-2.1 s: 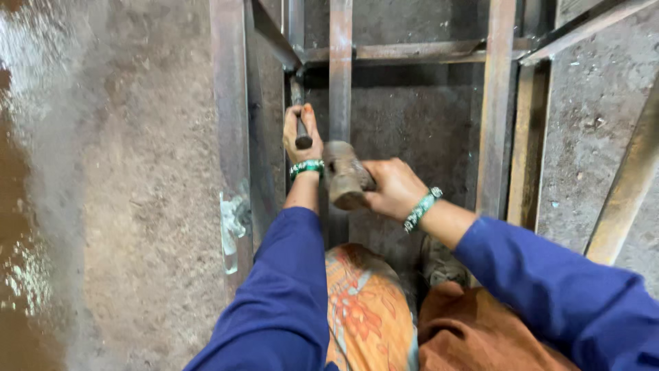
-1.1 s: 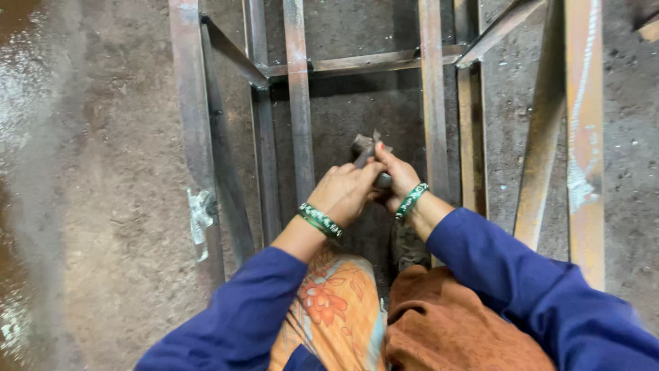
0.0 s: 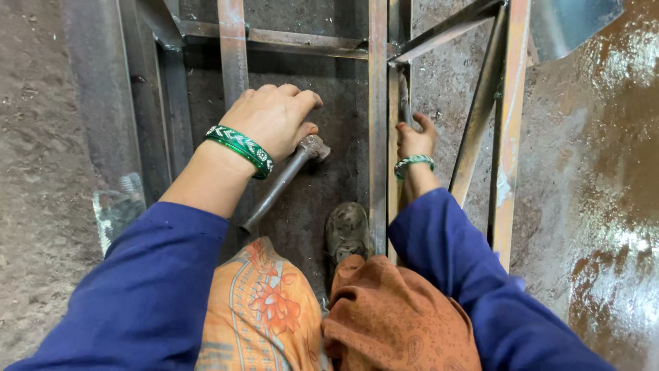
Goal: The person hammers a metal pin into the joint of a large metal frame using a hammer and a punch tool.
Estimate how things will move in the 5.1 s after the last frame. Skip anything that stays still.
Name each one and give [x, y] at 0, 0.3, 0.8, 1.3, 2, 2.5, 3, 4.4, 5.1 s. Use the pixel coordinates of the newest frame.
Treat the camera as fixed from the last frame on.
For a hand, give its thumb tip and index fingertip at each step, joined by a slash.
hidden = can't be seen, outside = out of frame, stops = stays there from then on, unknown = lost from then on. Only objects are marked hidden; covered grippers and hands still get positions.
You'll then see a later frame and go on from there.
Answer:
steel punch with twisted tip: [406, 103] [403, 128] [403, 130] [398, 131] [402, 108] [406, 103] [409, 106] [405, 87] [391, 232]
right hand: [406, 129]/[416, 118] [399, 152]/[408, 140] [410, 149]/[410, 147] [399, 153]/[403, 142] [406, 138]/[409, 129] [406, 135]/[409, 123] [410, 125]/[414, 117] [414, 103]/[414, 92] [410, 250]/[410, 242]

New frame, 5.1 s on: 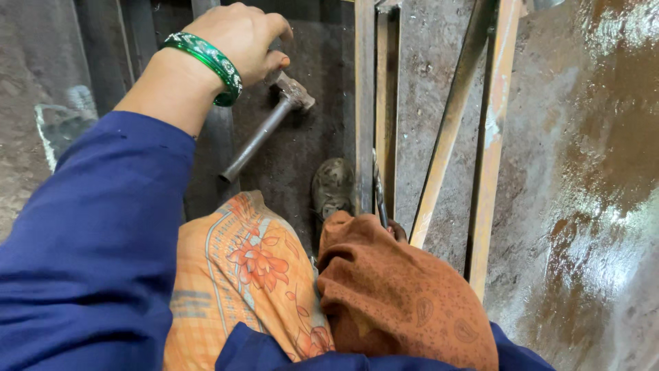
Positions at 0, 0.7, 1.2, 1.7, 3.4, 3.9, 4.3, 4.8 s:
steel punch with twisted tip: [380, 196] [400, 70] [397, 65] [400, 1] [197, 23] [216, 167] [258, 175] [357, 190]
left hand: [287, 65]/[281, 46] [288, 68]/[278, 44] [288, 68]/[282, 45] [288, 65]/[278, 45] outside unknown
right hand: [398, 213]/[398, 205] [407, 84]/[408, 82] [404, 82]/[406, 84] [408, 54]/[413, 44] [266, 48]/[261, 37] [236, 177]/[226, 162] [280, 191]/[269, 175] [418, 226]/[417, 174]

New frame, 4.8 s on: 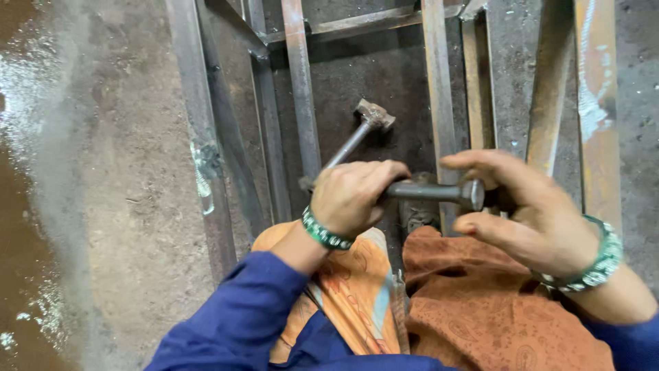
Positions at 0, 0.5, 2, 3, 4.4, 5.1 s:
metal-handled hammer: [356, 137] [356, 137] [356, 137] [356, 147] [383, 95] [473, 88]
steel punch with twisted tip: [396, 190] [179, 231] [295, 85] [294, 79] [284, 74] [281, 73]
left hand: [386, 189]/[398, 173] [210, 220]/[202, 211] [294, 83]/[298, 62] [298, 80]/[307, 68] [295, 78]/[297, 66] [295, 74]/[293, 61]
right hand: [460, 225]/[456, 169] [513, 162]/[533, 135] [322, 101]/[326, 91] [367, 133]/[370, 142] [393, 117]/[396, 109] [429, 109]/[431, 96]

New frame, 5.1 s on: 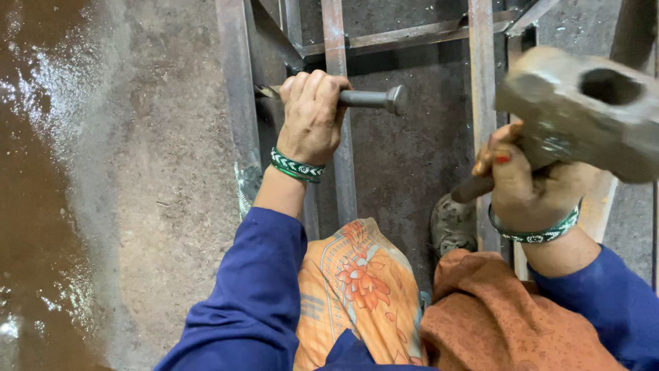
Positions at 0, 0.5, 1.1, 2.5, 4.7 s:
metal-handled hammer: [556, 134] [542, 111] [539, 129] [517, 148] [387, 132]
steel punch with twisted tip: [332, 97] [343, 108] [346, 106] [331, 100] hidden
left hand: [346, 98]/[346, 86] [352, 112]/[357, 97] [357, 113]/[363, 95] [342, 100]/[341, 90] [243, 347]/[241, 352]
right hand: [493, 146]/[497, 133] [491, 126]/[489, 137] [489, 140]/[490, 138] [456, 154]/[456, 148] outside

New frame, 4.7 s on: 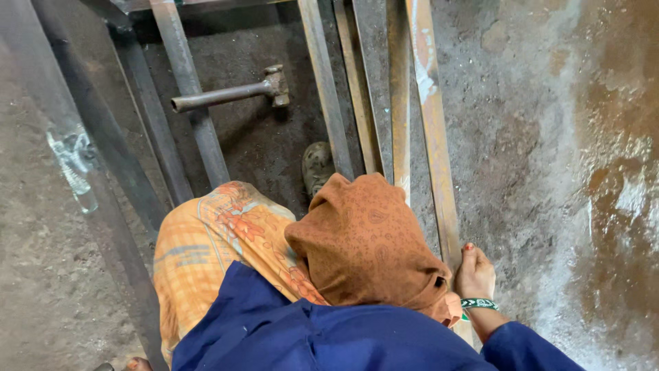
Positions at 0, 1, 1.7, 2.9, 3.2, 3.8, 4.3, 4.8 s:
steel punch with twisted tip: hidden outside [130, 364] [129, 342] [127, 338] [114, 343] [125, 339] [135, 353]
left hand: [135, 340]/[135, 346] [151, 353]/[155, 355] [142, 343]/[142, 349] [137, 326]/[120, 339] [140, 325]/[136, 328] [128, 332]/[113, 341] [135, 331]/[127, 337] [145, 339]/[145, 343]
right hand: [470, 243]/[462, 253] [478, 188]/[468, 204] [476, 177]/[466, 190] [477, 162]/[466, 176] [476, 159]/[460, 171] [480, 147]/[464, 160] [485, 147]/[473, 159] [479, 171]/[469, 183]

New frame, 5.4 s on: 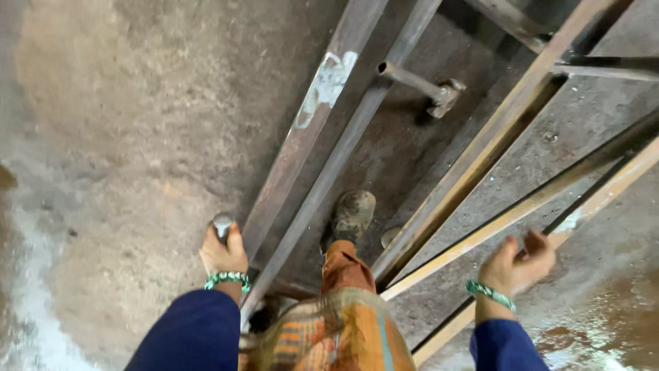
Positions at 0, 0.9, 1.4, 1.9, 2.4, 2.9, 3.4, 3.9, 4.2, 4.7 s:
metal-handled hammer: [425, 88] [440, 128] [383, 292] [359, 334] [353, 345] [352, 341] [354, 328] [350, 335] [350, 339] [348, 342]
steel punch with twisted tip: [223, 233] [227, 229] [229, 192] [195, 260] [167, 316] [143, 365] [150, 355] [149, 352] [152, 353] [153, 358]
left hand: [234, 226]/[223, 223] [236, 223]/[224, 220] [238, 193]/[229, 195] unknown
right hand: [510, 240]/[532, 235] [436, 175]/[435, 165] [391, 346]/[387, 340] outside/[362, 370] outside outside [352, 370]/[351, 369] outside outside outside

